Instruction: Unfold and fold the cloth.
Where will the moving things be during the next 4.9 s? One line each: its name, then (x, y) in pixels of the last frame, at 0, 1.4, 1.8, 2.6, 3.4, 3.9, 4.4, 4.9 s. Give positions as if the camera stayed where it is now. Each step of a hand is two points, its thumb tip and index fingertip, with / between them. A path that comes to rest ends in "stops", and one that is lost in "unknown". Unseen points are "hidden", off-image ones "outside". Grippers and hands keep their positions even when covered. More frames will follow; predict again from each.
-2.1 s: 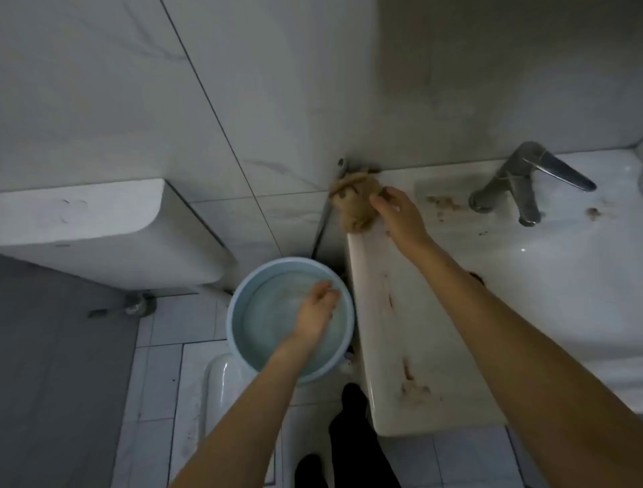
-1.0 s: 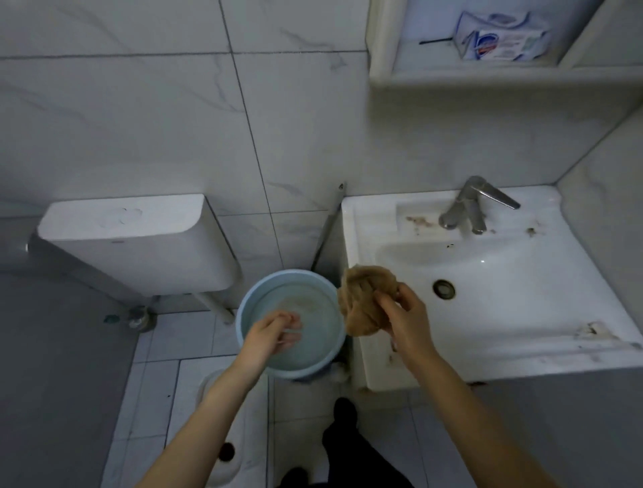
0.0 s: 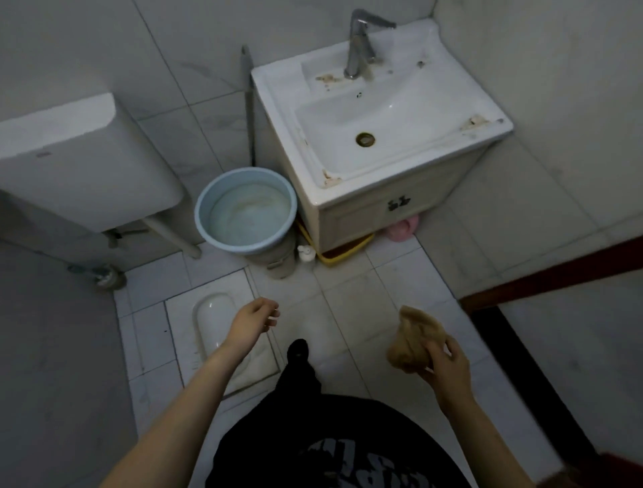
brown cloth: (414, 340) (508, 205) (449, 133) (379, 111) (383, 82) (376, 92) (371, 103) (368, 96)
left hand: (272, 306)/(279, 311) (393, 226)/(399, 230) (390, 202)/(394, 204) (361, 110)/(364, 116) (361, 68)/(365, 81) (345, 54)/(351, 71) (326, 91)/(331, 108) (311, 90)/(321, 101)
right hand: (425, 342)/(422, 336) (514, 201)/(511, 197) (454, 130)/(452, 125) (385, 105)/(381, 99) (396, 71)/(394, 74) (403, 117)/(413, 111) (400, 85)/(417, 95) (401, 75)/(399, 80)

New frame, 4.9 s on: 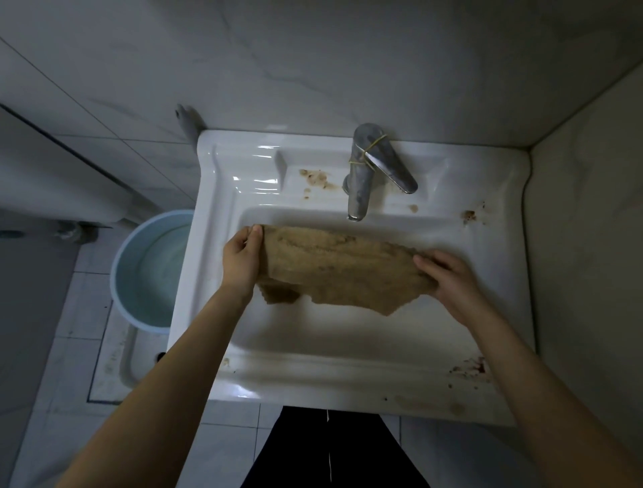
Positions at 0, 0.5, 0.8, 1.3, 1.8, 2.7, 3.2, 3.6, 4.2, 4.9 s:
brown cloth: (342, 269) (350, 275) (346, 287) (346, 273) (345, 273) (377, 270) (377, 271) (371, 270) (341, 272) (358, 266)
left hand: (257, 225)/(270, 241) (268, 263)/(270, 284) (278, 285)/(281, 298) (288, 256)/(281, 249) (295, 292)/(283, 282) (363, 266)/(359, 258) (351, 276)/(343, 271) (352, 280)/(343, 272) (325, 280)/(312, 263) (364, 278)/(358, 256)
right hand: (414, 258)/(409, 260) (424, 274)/(427, 276) (411, 294)/(414, 302) (400, 256)/(403, 243) (377, 291)/(379, 266) (400, 291)/(411, 264) (406, 285)/(409, 260) (381, 293)/(396, 266) (377, 289)/(388, 261) (381, 289)/(394, 260)

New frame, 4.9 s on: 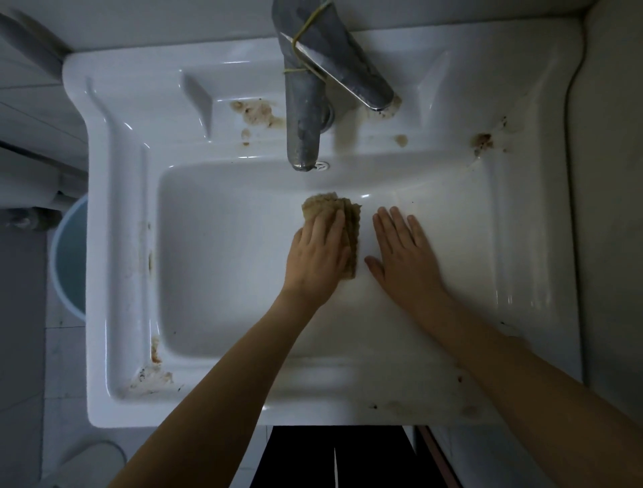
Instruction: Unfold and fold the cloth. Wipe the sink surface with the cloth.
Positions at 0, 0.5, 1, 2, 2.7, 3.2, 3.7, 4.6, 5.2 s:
brown cloth: (335, 229) (334, 231) (327, 234) (221, 240) (89, 180) (102, 190) (112, 225) (113, 220) (114, 248)
left hand: (343, 245)/(335, 216) (338, 248)/(329, 220) (279, 264)/(273, 237) (94, 254)/(80, 228) (84, 273)/(108, 265) (85, 273)/(105, 262) (83, 279)/(107, 284) (95, 287)/(104, 300) (83, 276)/(109, 277)
right hand: (369, 254)/(383, 215) (364, 246)/(375, 225) (315, 237)/(352, 226) (214, 228)/(217, 205) (118, 196)/(91, 176) (136, 204)/(112, 194) (128, 234)/(127, 226) (124, 227)/(123, 222) (129, 252)/(118, 246)

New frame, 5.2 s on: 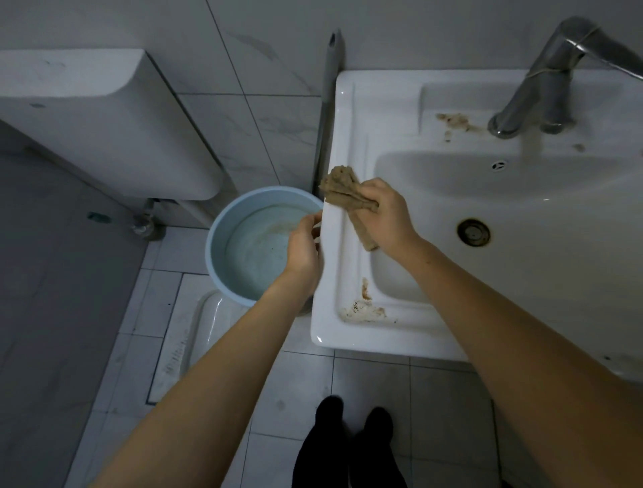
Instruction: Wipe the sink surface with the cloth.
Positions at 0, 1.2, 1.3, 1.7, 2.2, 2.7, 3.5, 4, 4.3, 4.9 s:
brown cloth: (348, 198) (321, 329) (349, 348) (314, 318) (338, 318) (370, 302) (528, 326) (561, 321) (437, 313) (416, 309)
left hand: (319, 218)/(337, 222) (336, 193)/(333, 201) (337, 191)/(334, 200) (337, 191)/(334, 199) (337, 190)/(331, 198) (336, 192)/(336, 204) (346, 295)/(340, 289) (346, 287)/(341, 289) stops
right hand: (359, 203)/(350, 197) (340, 323)/(327, 323) (368, 339)/(351, 334) (331, 320)/(323, 321) (354, 318)/(347, 317) (389, 315)/(378, 305) (516, 322)/(525, 319) (557, 317)/(563, 312) (450, 333)/(446, 320) (412, 328)/(415, 319)

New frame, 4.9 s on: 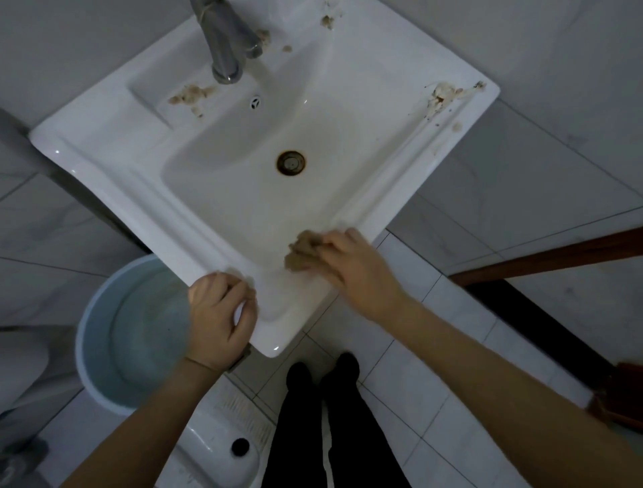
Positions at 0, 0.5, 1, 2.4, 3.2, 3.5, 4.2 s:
brown cloth: (307, 254) (393, 156) (401, 154) (457, 89) (447, 95) (415, 85) (431, 95)
left hand: (249, 292)/(250, 297) (251, 294)/(250, 300) (391, 227)/(384, 198) (391, 218)/(380, 196) (392, 218)/(381, 195) (387, 222)/(379, 197) (391, 212)/(383, 193)
right hand: (318, 268)/(314, 260) (399, 163)/(400, 158) (408, 156)/(398, 154) (469, 90)/(463, 96) (468, 84)/(449, 87) (437, 77)/(418, 81) (455, 86)/(431, 88)

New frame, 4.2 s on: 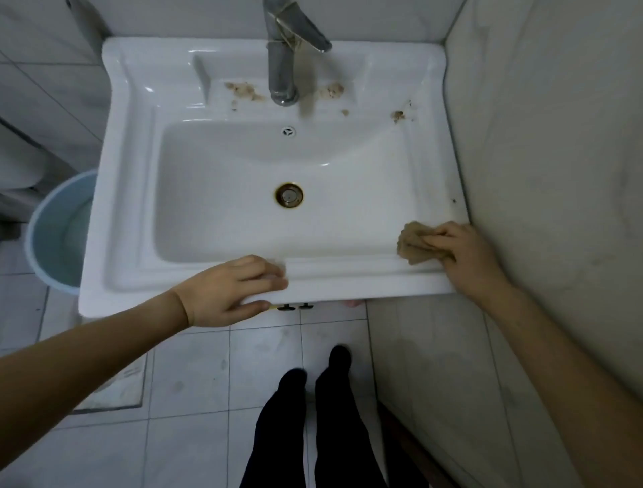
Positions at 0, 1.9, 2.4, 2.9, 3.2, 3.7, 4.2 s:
brown cloth: (419, 244) (416, 100) (396, 82) (373, 90) (375, 86) (308, 97) (303, 91)
left hand: (269, 301)/(285, 282) (265, 300)/(283, 281) (264, 304)/(283, 287) (264, 306)/(280, 289) (257, 278)/(268, 260) (244, 255)/(244, 266) (248, 253)/(245, 265)
right hand: (445, 254)/(423, 237) (431, 98)/(430, 106) (402, 85)/(399, 91) (372, 102)/(369, 91) (373, 101)/(372, 89) (316, 101)/(312, 94) (309, 96)/(304, 92)

